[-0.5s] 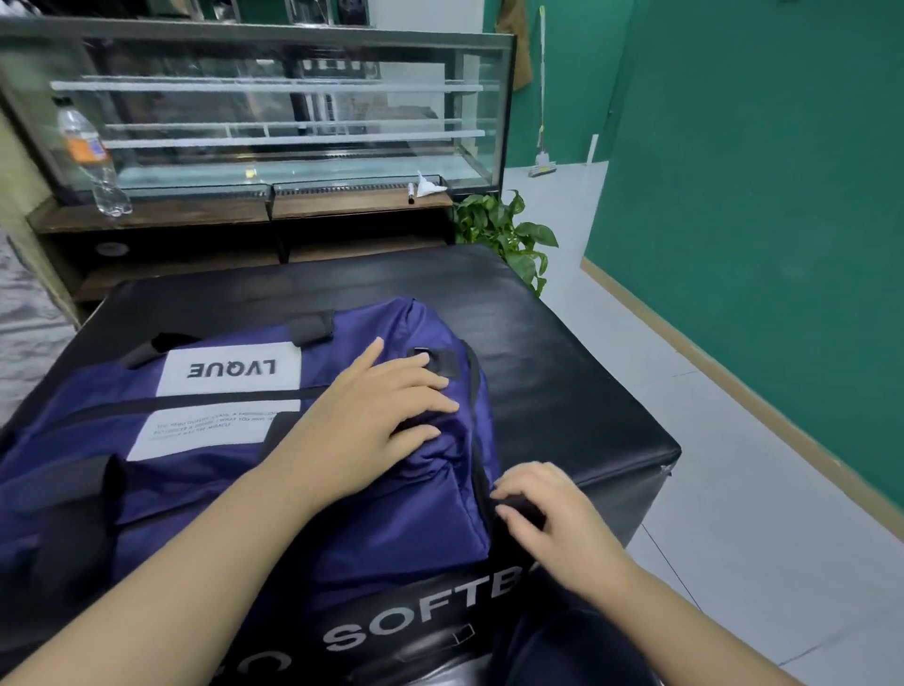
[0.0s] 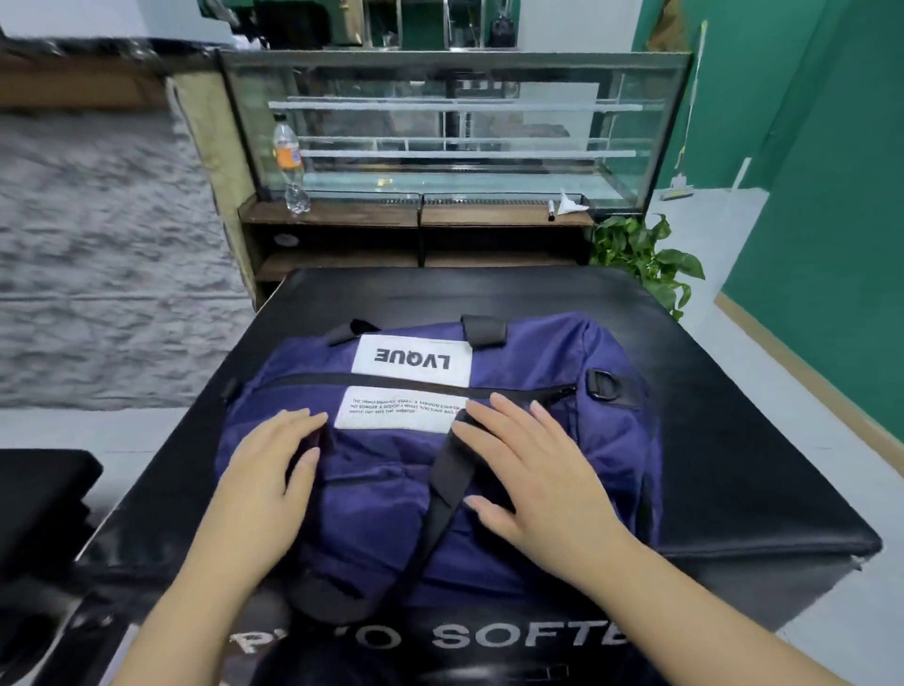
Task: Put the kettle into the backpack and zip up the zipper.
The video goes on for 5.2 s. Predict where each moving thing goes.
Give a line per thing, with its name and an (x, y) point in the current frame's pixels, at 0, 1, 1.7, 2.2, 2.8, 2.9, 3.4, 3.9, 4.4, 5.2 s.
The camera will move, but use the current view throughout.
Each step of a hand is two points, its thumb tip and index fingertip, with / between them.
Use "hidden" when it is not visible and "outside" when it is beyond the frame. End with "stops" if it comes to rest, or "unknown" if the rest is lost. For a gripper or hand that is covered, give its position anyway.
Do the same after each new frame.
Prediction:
purple duffel bag: (445, 446) (456, 448) (461, 445) (462, 441) (465, 440) (458, 439) (463, 445) (467, 407) (474, 391) (473, 402)
left hand: (309, 453)/(322, 418) (258, 500)/(251, 519) (334, 520)/(323, 536) (315, 521)/(326, 531) (407, 522)/(409, 520) (362, 511)/(374, 499) (266, 412)/(239, 415) (371, 495)/(372, 501) (514, 472)/(521, 477) (380, 525)/(368, 499)
right hand: (472, 501)/(459, 425) (503, 368)/(496, 369) (503, 393)/(485, 391) (379, 607)/(370, 544) (449, 519)/(451, 524) (464, 526)/(459, 518) (480, 545)/(496, 473) (484, 389)/(507, 373) (498, 411)/(503, 363) (476, 483)/(478, 414)

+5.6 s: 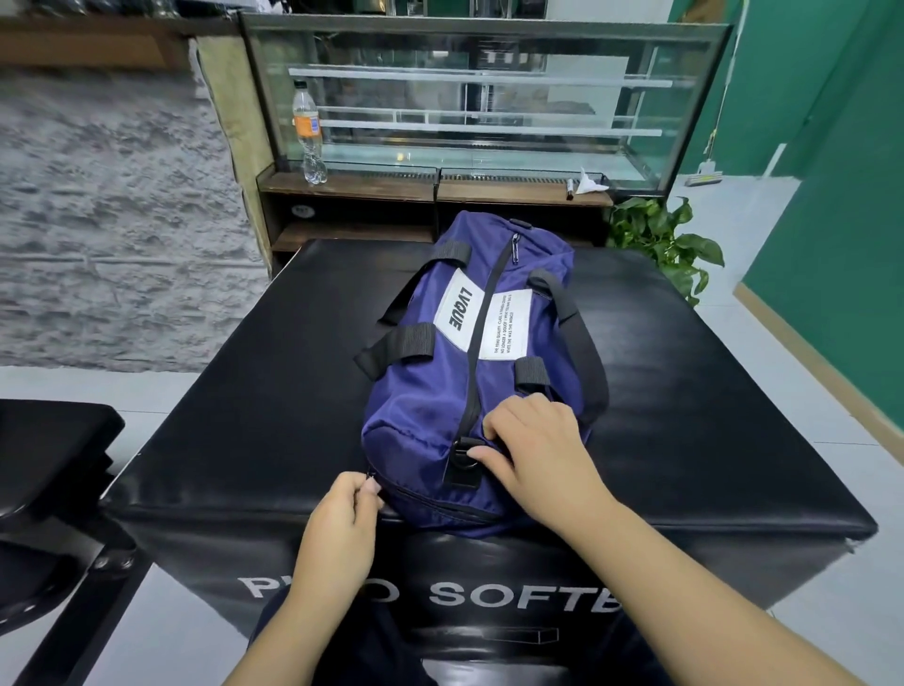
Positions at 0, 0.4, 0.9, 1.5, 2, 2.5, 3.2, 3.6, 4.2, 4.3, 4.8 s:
purple duffel bag: (477, 371) (473, 360) (470, 355) (488, 356) (491, 367) (485, 382) (495, 389) (499, 395) (502, 396) stops
left hand: (368, 481)/(379, 498) (358, 442)/(367, 467) (510, 455)/(502, 470) (507, 441)/(502, 421) (409, 426)/(413, 444) (580, 490)/(587, 475) (367, 380)/(370, 357) (350, 336)/(344, 319) (398, 379)/(402, 378) (408, 387)/(414, 386) (462, 430)/(471, 429)
right hand: (471, 445)/(497, 446) (489, 327)/(510, 350) (476, 303)/(501, 334) (485, 349)/(519, 361) (511, 344)/(521, 363) (482, 386)/(501, 377) (545, 379)/(547, 382) (569, 391)/(581, 386) (563, 400)/(573, 395) (563, 401)/(573, 396) (561, 408)/(561, 404)

